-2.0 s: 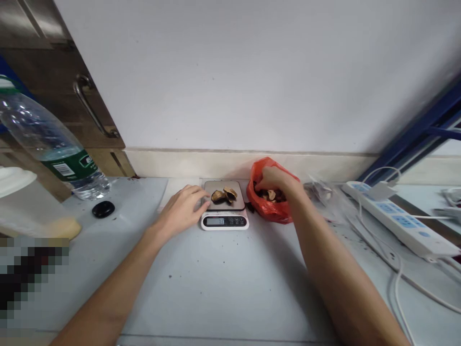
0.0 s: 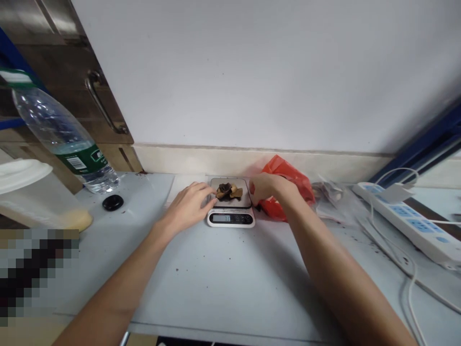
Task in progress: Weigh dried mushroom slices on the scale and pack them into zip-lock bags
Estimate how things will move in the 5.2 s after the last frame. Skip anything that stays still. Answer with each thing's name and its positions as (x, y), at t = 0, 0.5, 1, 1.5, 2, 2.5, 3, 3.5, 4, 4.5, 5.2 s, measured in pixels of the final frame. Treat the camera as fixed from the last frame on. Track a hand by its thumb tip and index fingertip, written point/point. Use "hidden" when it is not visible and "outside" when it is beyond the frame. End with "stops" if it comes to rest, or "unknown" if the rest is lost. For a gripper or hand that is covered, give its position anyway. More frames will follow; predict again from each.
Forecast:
clear zip-lock bag: hidden hidden (192, 201) (191, 193) (197, 188) (209, 185) (208, 184) (201, 192) (207, 194) (205, 186) (221, 193)
dried mushroom slices: (229, 192) (229, 192) (229, 192) (229, 192) (229, 192) (229, 192) (229, 192) (224, 191) (228, 183) (197, 192) (223, 203)
left hand: (214, 198)/(216, 198) (213, 197)/(215, 197) (195, 204)/(197, 200) (187, 187)/(197, 186) (196, 175)/(199, 172) (225, 213)/(214, 153) (220, 199)/(210, 158) (209, 206)/(205, 181) (216, 212)/(212, 183) (221, 198)/(211, 168) (209, 168)/(206, 172)
right hand: (257, 205)/(255, 202) (259, 187)/(252, 188) (282, 182)/(272, 180) (258, 172)/(253, 166) (207, 182)/(208, 193) (203, 188)/(217, 190) (203, 180)/(210, 180) (223, 200)/(221, 198) (226, 195)/(218, 190) (220, 179)/(207, 173) (222, 177)/(233, 176)

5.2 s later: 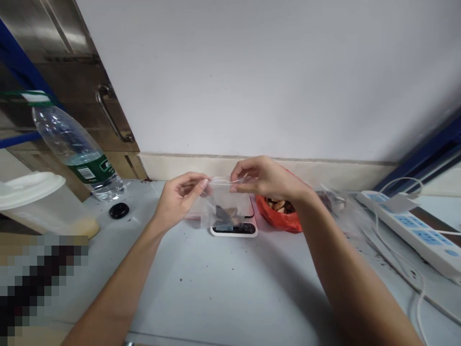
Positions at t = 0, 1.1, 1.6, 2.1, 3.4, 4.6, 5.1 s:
clear zip-lock bag: (224, 205) (286, 200) (283, 191) (352, 175) (340, 204) stops
dried mushroom slices: (226, 215) (280, 208) (279, 203) (341, 183) hidden hidden hidden
left hand: (213, 180)/(210, 183) (279, 169)/(272, 177) (267, 163)/(256, 171) (417, 152)/(444, 149) (238, 197)/(242, 204) (202, 199)/(206, 203) (200, 208)/(205, 204)
right hand: (226, 190)/(236, 187) (278, 172)/(287, 181) (324, 187)/(339, 197) (355, 166)/(326, 165) unknown

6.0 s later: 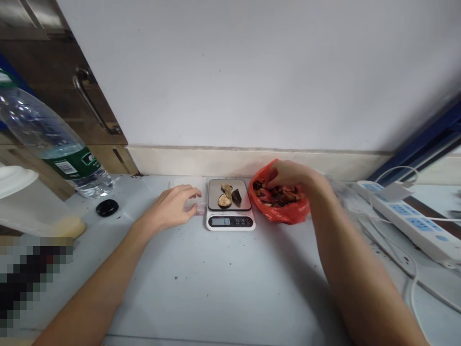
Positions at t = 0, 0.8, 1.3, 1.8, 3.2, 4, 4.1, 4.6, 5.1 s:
clear zip-lock bag: hidden hidden (193, 203) (192, 192) (202, 191) (203, 197) (204, 199) (205, 197) (201, 191)
left hand: (194, 204)/(200, 200) (195, 204)/(199, 201) (189, 204)/(197, 202) (188, 184)/(191, 175) (206, 206)/(204, 169) (207, 215)/(208, 182) (210, 217)/(209, 183) (218, 211)/(208, 180) (213, 206)/(202, 173)
right hand: (270, 187)/(268, 189) (238, 184)/(233, 187) (280, 186)/(267, 184) (221, 179)/(212, 179) (271, 186)/(257, 182) (243, 198)/(233, 194) (234, 196)/(230, 191) (211, 186)/(211, 181) (218, 203)/(218, 198)

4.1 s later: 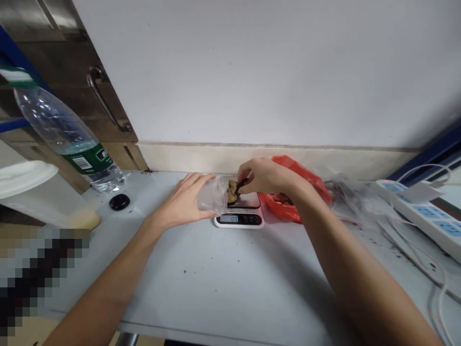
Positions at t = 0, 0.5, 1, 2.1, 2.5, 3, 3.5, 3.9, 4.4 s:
clear zip-lock bag: (212, 195) (213, 193) (209, 187) (206, 185) (208, 187) (202, 195) (193, 194) (229, 198) (230, 207)
dried mushroom slices: (233, 191) (235, 195) (231, 187) (217, 169) (211, 179) (202, 193) (190, 212) (229, 210) (230, 222)
left hand: (218, 214)/(217, 179) (227, 208)/(216, 176) (221, 202)/(210, 169) (221, 195)/(207, 165) (218, 198)/(206, 170) (212, 208)/(210, 187) (189, 166)/(209, 161) (217, 172)/(210, 174) (222, 184)/(217, 191)
right hand: (243, 192)/(238, 188) (219, 182)/(220, 177) (226, 199)/(226, 195) (217, 169)/(220, 173) (234, 183)/(226, 183) (217, 188)/(206, 190) (219, 172)/(219, 182) (227, 164)/(231, 172) (215, 185)/(222, 191)

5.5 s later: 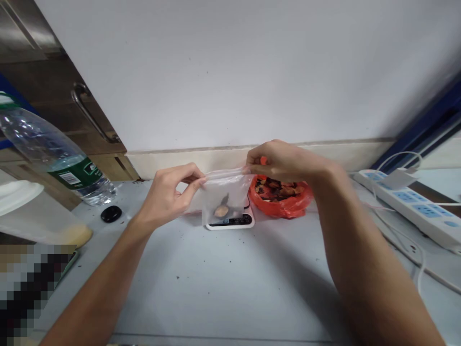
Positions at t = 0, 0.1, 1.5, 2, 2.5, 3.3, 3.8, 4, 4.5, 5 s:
clear zip-lock bag: (225, 197) (227, 192) (336, 184) stops
dried mushroom slices: hidden hidden hidden hidden (277, 177) (274, 157) (228, 185) (224, 194) stops
left hand: (206, 178)/(204, 189) (210, 175)/(206, 186) (245, 187)/(251, 191) (238, 183)/(241, 187) (231, 180)/(233, 186) (222, 186)/(225, 188) (200, 200)/(199, 198) (199, 200)/(199, 197) (195, 204)/(196, 201) (189, 216)/(191, 206)
right hand: (244, 170)/(255, 177) (247, 168)/(261, 174) (271, 193)/(271, 191) unknown

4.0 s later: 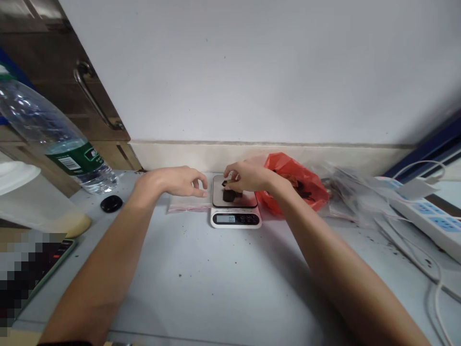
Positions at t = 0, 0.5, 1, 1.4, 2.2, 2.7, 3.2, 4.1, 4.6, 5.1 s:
clear zip-lock bag: (189, 201) (189, 201) (189, 201) (189, 201) (189, 201) (188, 203) (193, 180) (217, 168) (221, 163) (204, 185)
left hand: (205, 195)/(204, 192) (201, 199)/(200, 196) (193, 211)/(196, 201) (185, 207)/(192, 205) (190, 211)/(193, 208) (191, 205)/(192, 208) (200, 174)/(197, 168) (223, 153)/(211, 148) (234, 187)/(231, 147) (204, 202)/(207, 181)
right hand: (227, 187)/(223, 181) (271, 171)/(272, 177) (278, 188)/(276, 191) (259, 178)/(249, 174) (272, 170)/(264, 169) (267, 172)/(263, 169) (247, 165)/(233, 160) (234, 171)/(221, 166) (218, 164)/(224, 158) (229, 196)/(227, 187)

